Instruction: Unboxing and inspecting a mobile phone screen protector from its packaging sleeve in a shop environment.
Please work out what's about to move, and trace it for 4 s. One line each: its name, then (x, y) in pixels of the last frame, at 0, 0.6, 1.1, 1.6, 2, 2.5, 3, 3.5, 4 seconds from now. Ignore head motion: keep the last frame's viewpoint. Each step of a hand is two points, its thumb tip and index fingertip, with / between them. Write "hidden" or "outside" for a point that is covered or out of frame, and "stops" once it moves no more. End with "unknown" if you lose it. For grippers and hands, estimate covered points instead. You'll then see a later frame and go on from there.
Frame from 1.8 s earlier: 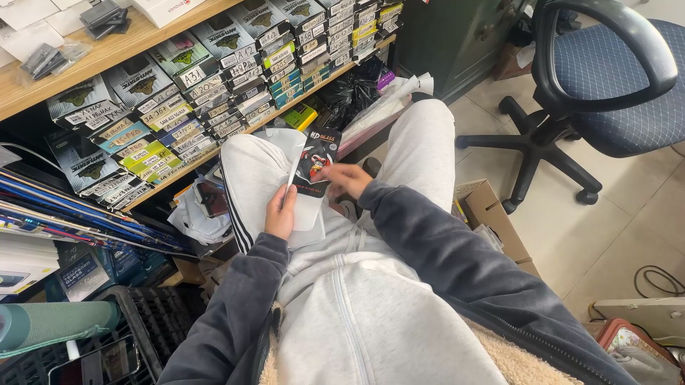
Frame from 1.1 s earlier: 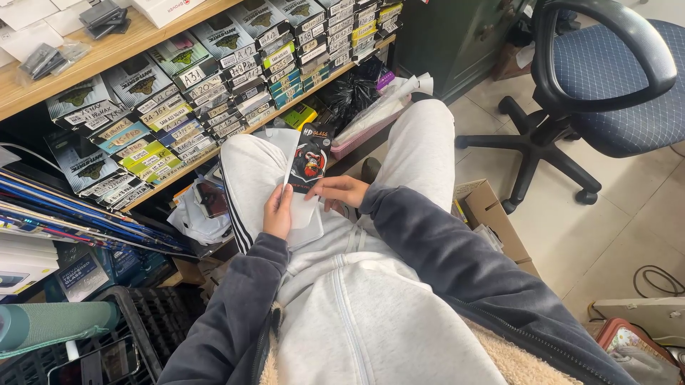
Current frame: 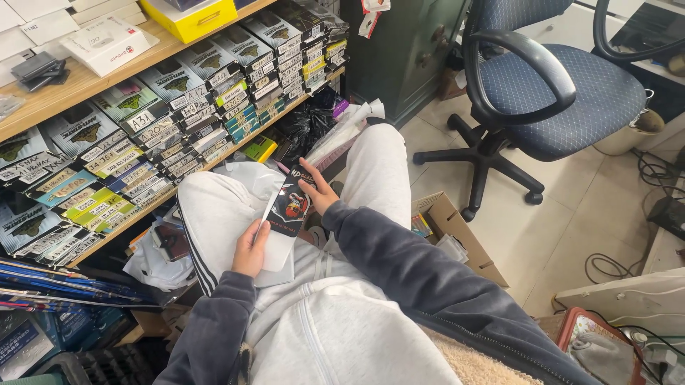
black HD Glass screen protector: (291, 201) (289, 203) (282, 195) (289, 203) (277, 194) (280, 200) (275, 194) (285, 207) (291, 218)
left hand: (268, 223)/(274, 221) (267, 224)/(271, 222) (257, 223)/(263, 221) (267, 223)/(271, 220) (256, 223)/(259, 219) (259, 222)/(261, 219) (255, 222)/(255, 219) (261, 234)/(265, 228) (265, 240)/(269, 234)
right hand: (299, 180)/(300, 159) (289, 196)/(284, 177) (283, 229)/(268, 224) (296, 186)/(300, 163) (283, 229)/(273, 234) (297, 187)/(298, 167) (286, 219)/(280, 227) (292, 208)/(283, 190) (299, 202)/(300, 176)

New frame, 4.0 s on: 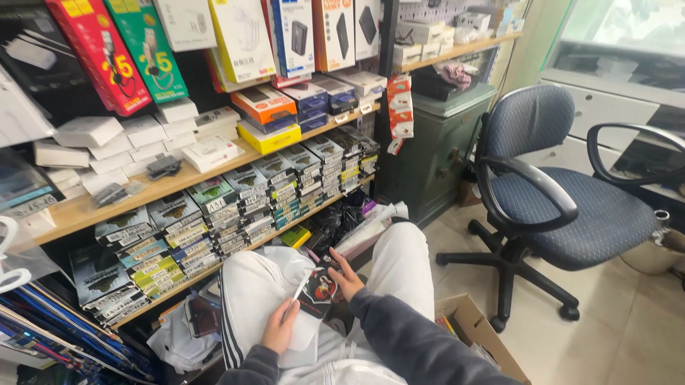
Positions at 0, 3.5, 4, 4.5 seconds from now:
black HD Glass screen protector: (321, 287) (309, 262) (331, 279) (340, 268)
translucent white sleeve: (303, 328) hidden (331, 332) (329, 315)
right hand: (331, 271)/(333, 248) (306, 279)/(302, 259) (328, 269)/(336, 242) (341, 267)/(338, 264)

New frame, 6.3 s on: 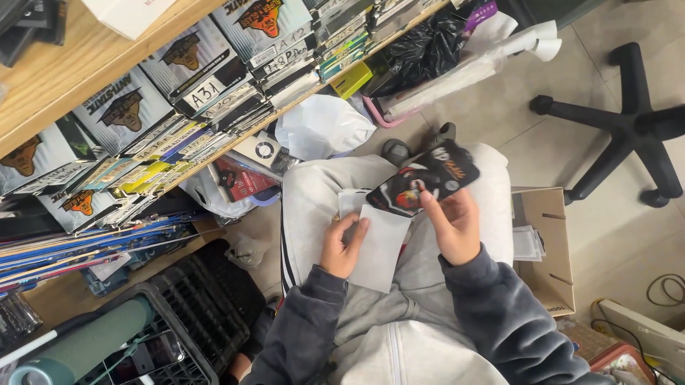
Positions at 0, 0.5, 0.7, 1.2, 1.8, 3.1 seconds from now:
translucent white sleeve: (378, 248) (385, 253) (391, 256) (396, 258) (647, 202) (638, 266)
translucent white sleeve: (354, 202) (354, 202) (354, 202) (354, 202) (369, 245) (384, 239)
left hand: (366, 221)/(368, 229) (372, 223)/(377, 231) (372, 224)/(378, 234) (370, 225)/(373, 232) (353, 230)/(371, 231) (374, 223)/(382, 213)
right hand: (424, 199)/(428, 186) (414, 204)/(430, 169) (416, 206)/(446, 157) (403, 237)/(399, 215) (629, 222)/(636, 210) (567, 227)/(574, 218)

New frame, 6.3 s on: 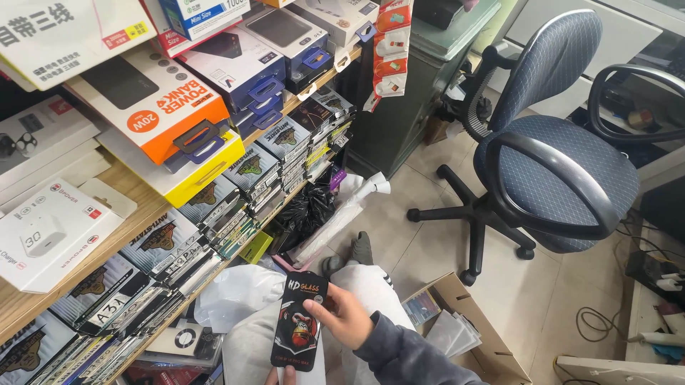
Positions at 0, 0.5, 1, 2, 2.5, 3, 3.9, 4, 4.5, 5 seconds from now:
translucent white sleeve: hidden hidden (302, 378) outside outside outside outside outside stops
black HD Glass screen protector: (299, 321) (285, 317) (293, 322) (295, 354) (294, 332) (283, 333) (276, 323) (288, 331) (290, 338) (296, 336)
right hand: (309, 305)/(302, 294) (299, 363)/(274, 355) (300, 327)/(289, 292) (321, 347)/(318, 311) (302, 339)/(295, 306) outside/(274, 364) (303, 348)/(291, 324) (315, 322)/(311, 290) (295, 378)/(277, 355) outside/(274, 375)

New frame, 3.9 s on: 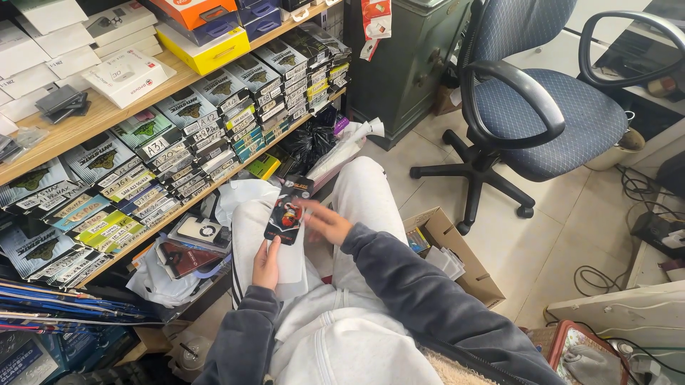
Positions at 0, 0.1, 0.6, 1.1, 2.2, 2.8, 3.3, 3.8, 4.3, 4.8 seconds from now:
black HD Glass screen protector: (288, 211) (296, 213) (297, 213) (302, 213) (305, 217) (304, 217) (300, 214) (292, 214) (298, 215) (287, 211)
right hand: (306, 215)/(298, 201) (316, 202)/(314, 182) (298, 225)/(286, 216) (298, 245)/(283, 232) (304, 214)/(300, 192) (304, 213)/(303, 191) (299, 234)/(287, 225) (302, 231)/(289, 221) (316, 206)/(316, 185) (302, 229)/(289, 228)

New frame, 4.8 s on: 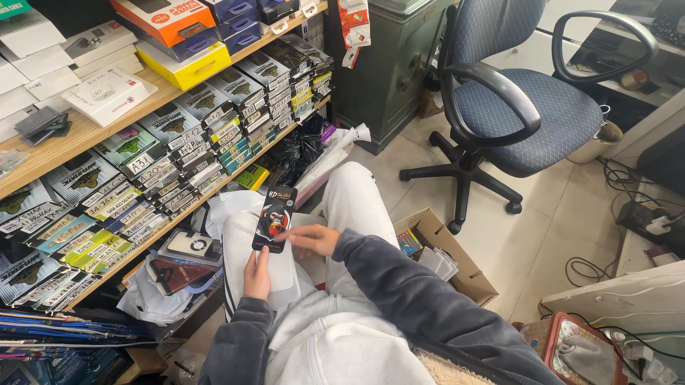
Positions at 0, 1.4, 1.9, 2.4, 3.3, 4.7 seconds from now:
black HD Glass screen protector: (275, 219) (292, 223) (294, 224) (290, 222) (289, 227) (296, 201)
left hand: (267, 247)/(264, 240) (278, 250)/(278, 241) (279, 251)/(281, 243) (280, 250)/(281, 242) (278, 247)/(279, 242) (280, 250)/(283, 248)
right hand: (291, 236)/(277, 235) (287, 241)/(274, 232) (289, 249)/(276, 238) (303, 211)/(318, 188) (300, 222)/(300, 225) (302, 213)/(303, 197)

